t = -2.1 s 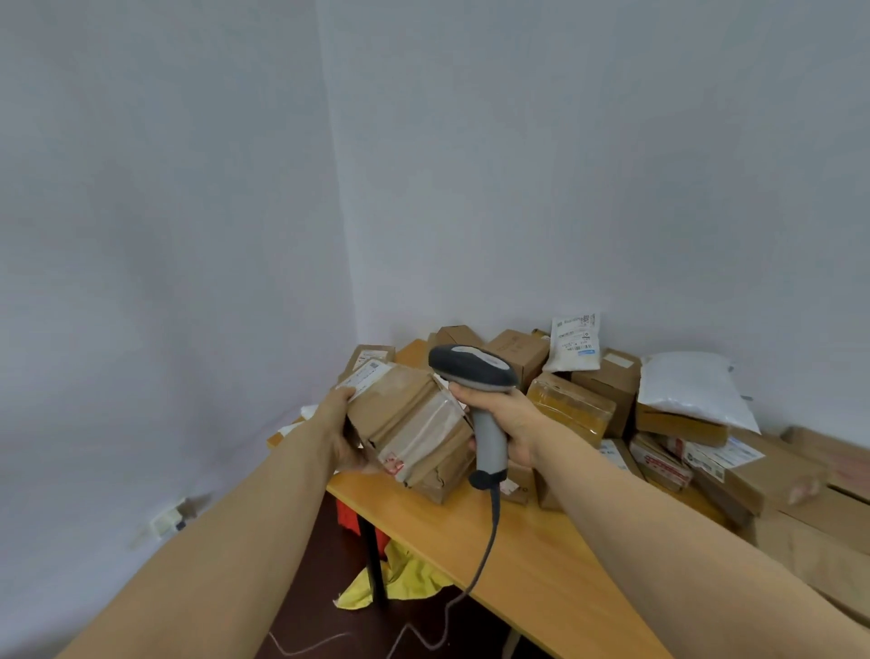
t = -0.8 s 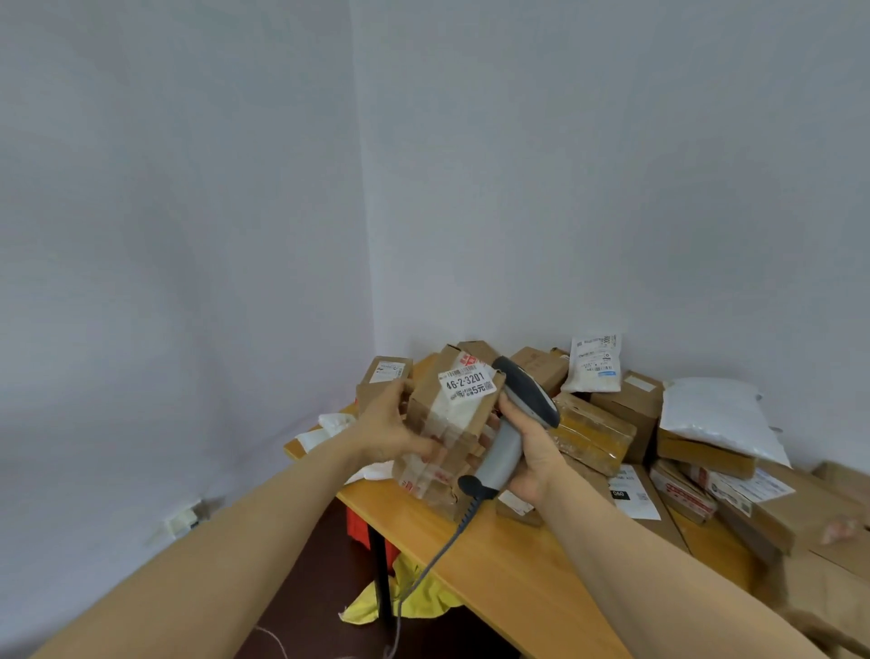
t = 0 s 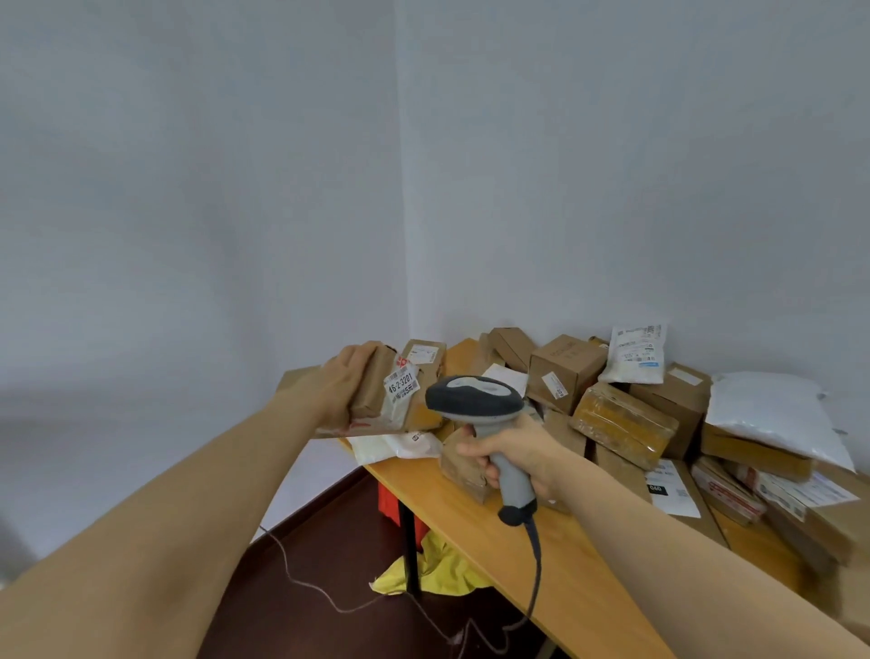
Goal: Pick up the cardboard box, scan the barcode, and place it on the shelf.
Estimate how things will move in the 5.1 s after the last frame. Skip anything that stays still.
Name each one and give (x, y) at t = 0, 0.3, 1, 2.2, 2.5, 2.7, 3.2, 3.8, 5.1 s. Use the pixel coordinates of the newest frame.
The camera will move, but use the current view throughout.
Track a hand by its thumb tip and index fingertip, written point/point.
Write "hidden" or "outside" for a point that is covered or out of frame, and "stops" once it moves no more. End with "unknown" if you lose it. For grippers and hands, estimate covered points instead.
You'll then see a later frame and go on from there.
grey corded barcode scanner: (489, 424) (475, 427) (467, 419) (452, 429) (415, 504) (306, 590) hidden hidden hidden
long cardboard box with red-printed tape: (351, 394) (325, 410) (317, 414) (329, 454) (272, 532) (173, 643) hidden hidden hidden
left hand: (356, 429)/(374, 340) (324, 442)/(344, 353) (314, 445)/(333, 359) (337, 439)/(325, 381) (223, 462)/(266, 447) (61, 572)/(135, 543) unknown
right hand: (455, 454)/(466, 446) (439, 455)/(458, 456) (433, 445)/(454, 449) (414, 446)/(423, 441) (374, 518)/(381, 512) (273, 619)/(263, 625) unknown

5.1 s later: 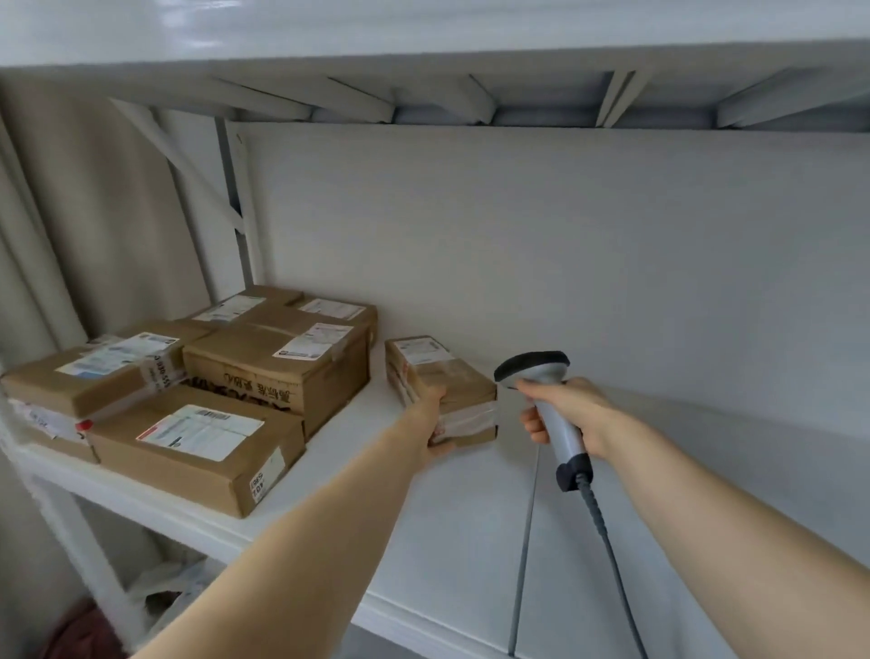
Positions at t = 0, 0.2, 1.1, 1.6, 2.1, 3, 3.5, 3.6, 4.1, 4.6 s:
grey corded barcode scanner: (546, 394) (548, 383) (575, 371) (620, 399) outside hidden hidden hidden hidden hidden
long cardboard box with red-printed tape: (439, 387) (434, 365) (440, 339) (440, 350) (440, 350) hidden hidden hidden hidden hidden
left hand: (448, 386)/(447, 408) (446, 365)/(442, 383) (504, 366)/(489, 366) (544, 386)/(547, 390) (786, 554)/(793, 568) unknown
right hand: (512, 386)/(523, 401) (516, 373)/(528, 389) (548, 362)/(554, 380) (587, 379)/(594, 404) outside unknown

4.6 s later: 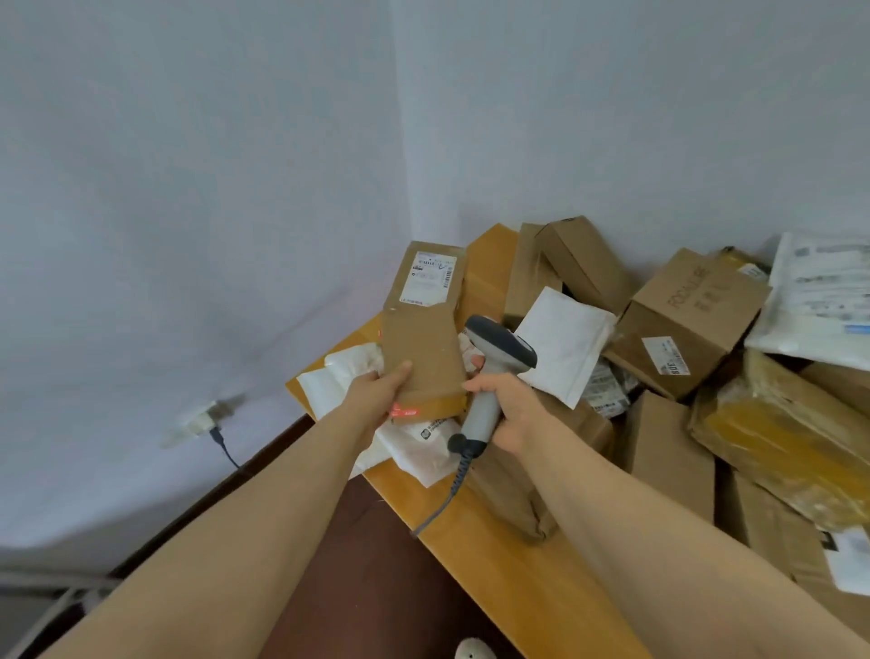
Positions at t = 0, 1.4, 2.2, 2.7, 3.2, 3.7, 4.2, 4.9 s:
grey corded barcode scanner: (492, 372) outside outside outside outside outside outside outside
small cardboard box labelled 1006: (423, 360) outside (748, 623) (553, 498) (510, 475) (485, 467) (448, 457) (500, 598)
left hand: (410, 362)/(398, 376) outside/(709, 653) outside/(685, 513) (601, 577)/(492, 409) (556, 554)/(454, 384) (524, 533)/(438, 386) (477, 509)/(390, 374) outside/(430, 482)
right hand: (456, 391)/(461, 372) outside outside outside outside outside outside outside

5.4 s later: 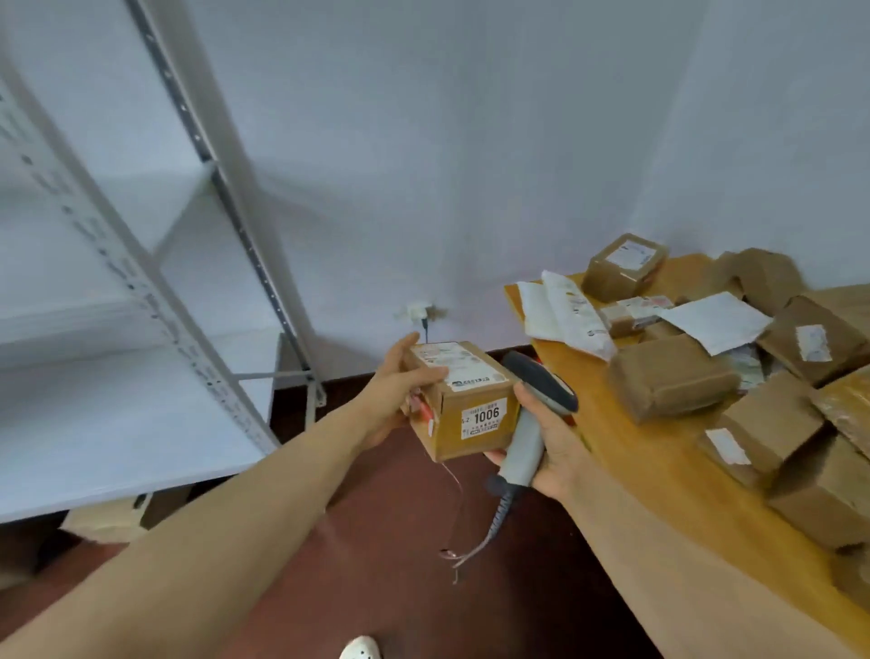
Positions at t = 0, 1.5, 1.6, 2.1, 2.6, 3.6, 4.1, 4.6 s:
grey corded barcode scanner: (533, 412) outside outside outside outside outside outside outside
small cardboard box labelled 1006: (459, 398) outside outside outside outside outside outside hidden
left hand: (446, 375)/(427, 341) outside outside outside outside outside outside outside
right hand: (509, 393)/(499, 395) outside outside outside outside outside outside outside

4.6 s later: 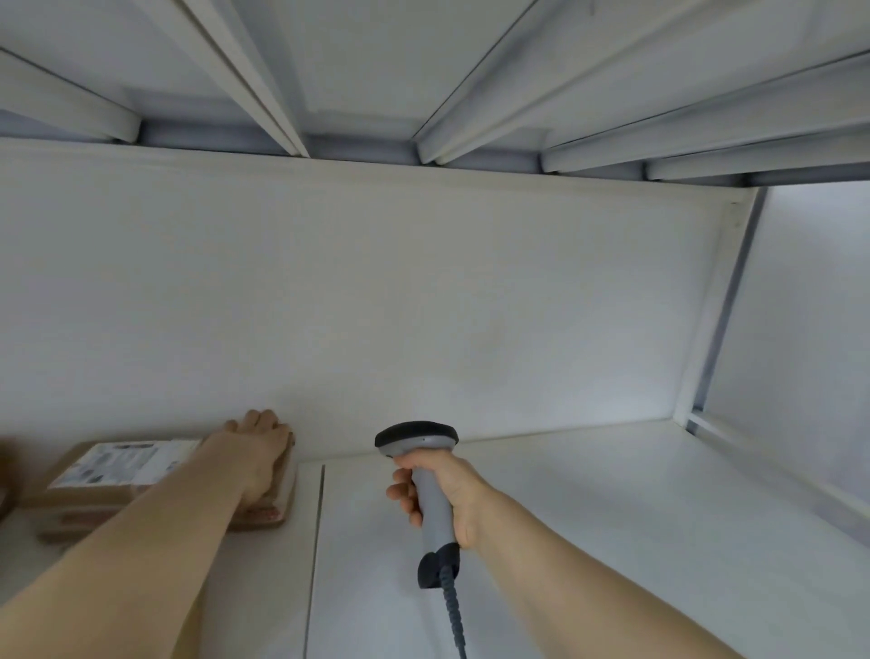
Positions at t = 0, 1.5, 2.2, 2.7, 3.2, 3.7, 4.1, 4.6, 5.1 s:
grey corded barcode scanner: (424, 470) (244, 536) (234, 531) (250, 527) (409, 516) (524, 510) (521, 511) (521, 498) (517, 492)
long cardboard box with red-printed tape: (160, 482) (393, 473) (393, 473) (393, 473) (371, 457) (382, 470) (331, 468) (339, 465) (306, 471)
small cardboard box labelled 1006: hidden (76, 531) (17, 499) (16, 500) (32, 505) stops
left hand: (248, 492)/(284, 429) (125, 530)/(143, 483) (58, 542)/(56, 514) (64, 545)/(71, 481) (342, 525)/(353, 472) (481, 546)/(472, 474) (433, 534)/(433, 479) (432, 488)/(428, 423) (415, 506)/(419, 431)
right hand: (389, 469)/(395, 482) (195, 549)/(206, 560) (188, 541)/(197, 552) (204, 533)/(213, 548) (365, 512)/(371, 535) (482, 503)/(487, 522) (480, 505)/(484, 525) (482, 492)/(485, 507) (483, 487)/(485, 500)

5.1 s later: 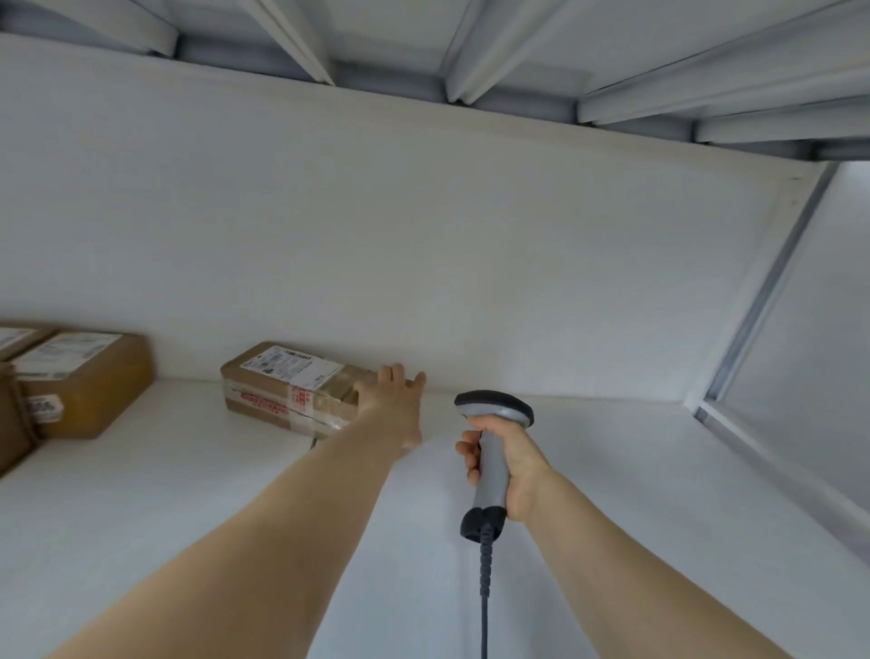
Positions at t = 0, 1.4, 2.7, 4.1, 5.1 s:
grey corded barcode scanner: (493, 436) (432, 445) hidden outside outside
long cardboard box with red-printed tape: (310, 393) (221, 377) hidden hidden hidden
left hand: (402, 437)/(416, 372) (250, 399)/(255, 345) outside outside outside
right hand: (462, 426)/(462, 439) (399, 439)/(402, 450) unknown

